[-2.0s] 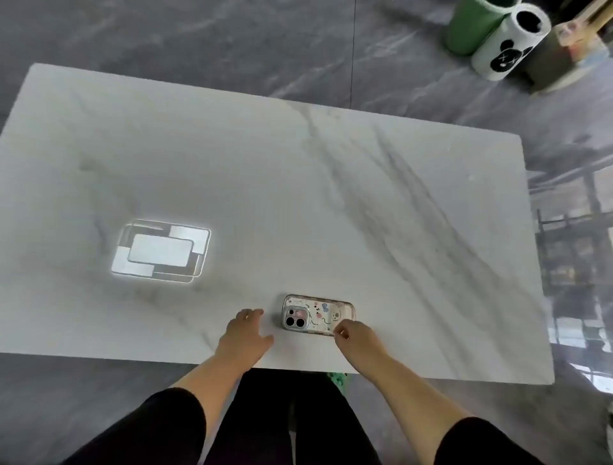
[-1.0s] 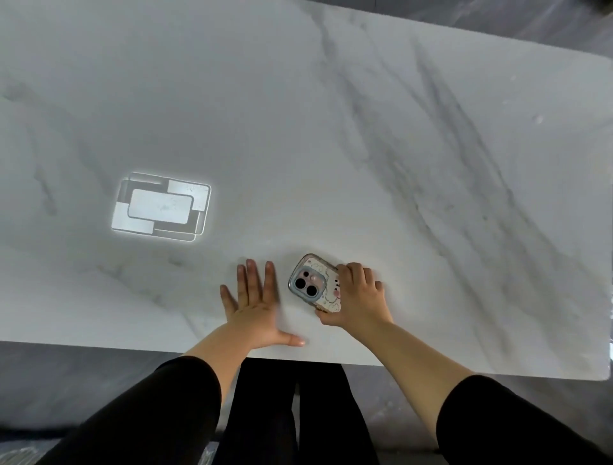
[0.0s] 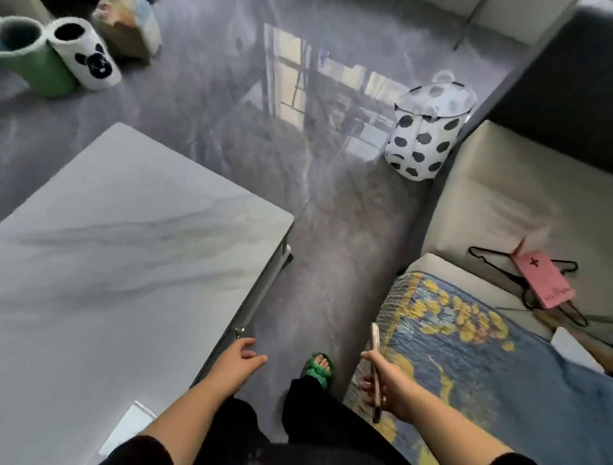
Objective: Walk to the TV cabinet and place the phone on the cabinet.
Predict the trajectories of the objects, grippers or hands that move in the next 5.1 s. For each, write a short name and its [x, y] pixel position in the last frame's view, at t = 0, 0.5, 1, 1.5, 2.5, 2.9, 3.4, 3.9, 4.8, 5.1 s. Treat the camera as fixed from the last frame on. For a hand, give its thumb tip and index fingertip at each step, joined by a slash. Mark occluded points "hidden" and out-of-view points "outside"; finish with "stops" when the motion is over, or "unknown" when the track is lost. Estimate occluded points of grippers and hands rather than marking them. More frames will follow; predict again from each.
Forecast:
phone in a cartoon case: [375, 372] [404, 254] [414, 147] [340, 73] [157, 7] [50, 4] outside outside outside outside
left hand: [267, 359]/[255, 343] [304, 252]/[298, 251] [318, 132]/[314, 138] [282, 98]/[280, 107] [85, 43]/[89, 52] [19, 52]/[21, 52] outside outside outside outside
right hand: [359, 358]/[367, 378] [387, 244]/[390, 261] [399, 139]/[408, 164] [325, 74]/[338, 85] [150, 18]/[164, 16] [36, 11]/[61, 20] outside outside outside outside

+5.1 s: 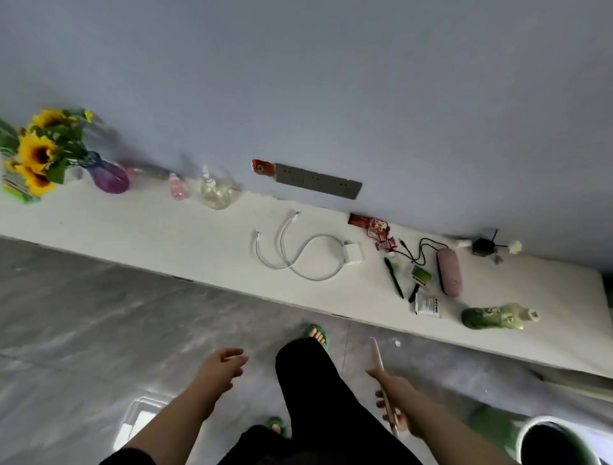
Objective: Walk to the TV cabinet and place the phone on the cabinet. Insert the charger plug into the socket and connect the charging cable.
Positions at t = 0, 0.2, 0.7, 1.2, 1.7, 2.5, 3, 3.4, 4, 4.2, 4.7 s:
phone in a cartoon case: [385, 386] [370, 333] [296, 264] [270, 236] [280, 229] [276, 235] stops
white charger plug: [352, 253] [352, 253] [352, 253] [352, 253] [352, 253] [352, 253] [345, 241] [339, 203] [340, 197] stops
left hand: [245, 358]/[245, 355] [245, 316]/[244, 314] [246, 257]/[243, 253] [263, 260]/[247, 226] [263, 267]/[247, 228] [280, 255]/[253, 231] [292, 242]/[255, 235] [291, 247]/[254, 235] stops
right hand: [367, 372]/[374, 392] [356, 318]/[361, 337] [284, 256]/[291, 265] [256, 231]/[273, 240] [264, 228]/[291, 231] [321, 256]/[340, 243] [336, 245]/[346, 244] [335, 206]/[333, 205] [340, 200]/[336, 200] [340, 197]/[336, 198] [340, 197]/[338, 195]

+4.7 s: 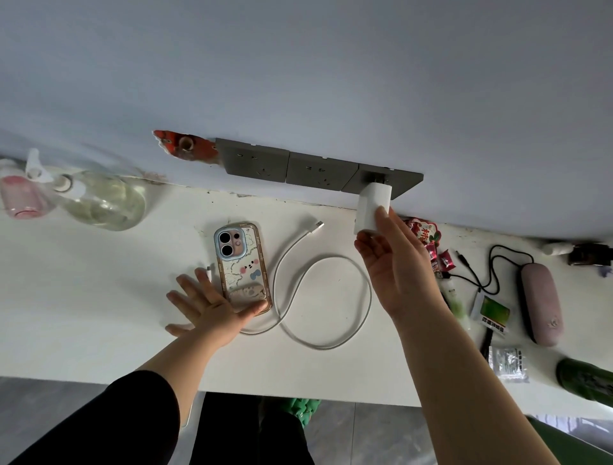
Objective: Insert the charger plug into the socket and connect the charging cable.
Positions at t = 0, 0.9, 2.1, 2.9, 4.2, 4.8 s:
white charging cable: [300, 281] [300, 281] [300, 281] [297, 310] [326, 317] [321, 310]
right hand: [376, 213]/[369, 204] [379, 202]/[373, 198] [345, 238]/[334, 237] [317, 265]/[309, 258] [368, 247]/[352, 250] [367, 242]/[352, 244]

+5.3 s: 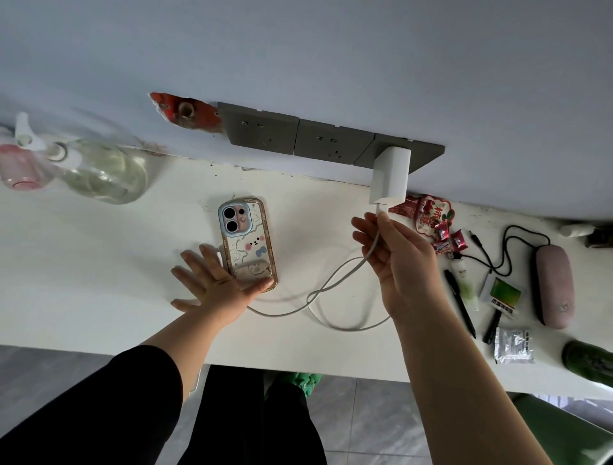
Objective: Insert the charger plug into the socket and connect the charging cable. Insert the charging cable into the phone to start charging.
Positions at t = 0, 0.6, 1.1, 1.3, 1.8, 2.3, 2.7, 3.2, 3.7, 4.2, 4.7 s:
phone in a cartoon case: [248, 244] [248, 244] [247, 241] [248, 239] [287, 240] [287, 243] [277, 251] [259, 264] [301, 324] [302, 338] [315, 344]
white charging cable: [328, 288] [304, 284] [304, 284] [304, 284] [304, 284] [285, 294] [260, 296] outside hidden outside outside
left hand: [277, 280]/[205, 247] [276, 277]/[199, 245] [252, 274]/[201, 245] [246, 278]/[196, 245] [244, 269]/[197, 246] [237, 255]/[232, 254] [208, 263]/[205, 264] [120, 304]/[119, 305] [122, 433]/[131, 422] [153, 425]/[156, 422] [193, 410]/[198, 403]
right hand: [379, 215]/[365, 217] [345, 250]/[345, 266] [218, 244]/[271, 230] [217, 233]/[268, 226] [259, 234]/[314, 216] [298, 259]/[256, 258] [293, 272]/[260, 225] [271, 327]/[243, 225] [331, 416]/[280, 268] [330, 423]/[289, 281] [340, 430]/[302, 291]

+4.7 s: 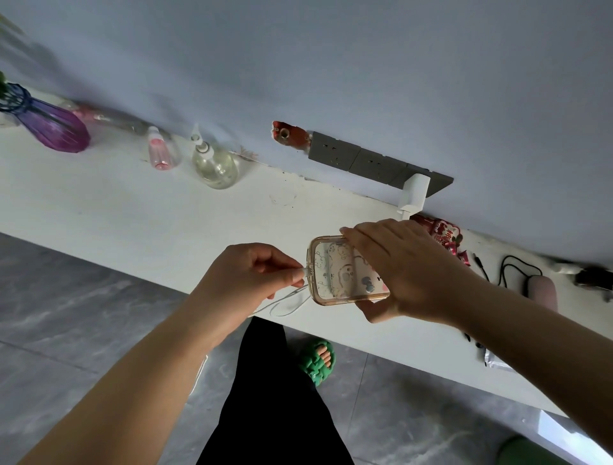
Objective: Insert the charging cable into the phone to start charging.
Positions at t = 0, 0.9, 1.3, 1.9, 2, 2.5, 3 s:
phone in a cartoon case: [358, 269] [380, 297] [296, 257] [291, 225] stops
white charging cable: [285, 299] [288, 300] [280, 339] [276, 313] [276, 312] [281, 314] [280, 316]
left hand: [302, 272]/[303, 271] [344, 284]/[329, 288] [257, 217]/[274, 263] [253, 194]/[261, 221] [253, 195]/[261, 222] [255, 199]/[260, 224] [259, 205]/[262, 225]
right hand: [366, 319]/[355, 238] [346, 278]/[337, 294] [352, 204]/[321, 243] [334, 205]/[320, 219] [333, 207]/[319, 222] [338, 212]/[325, 222] [337, 226]/[333, 229]

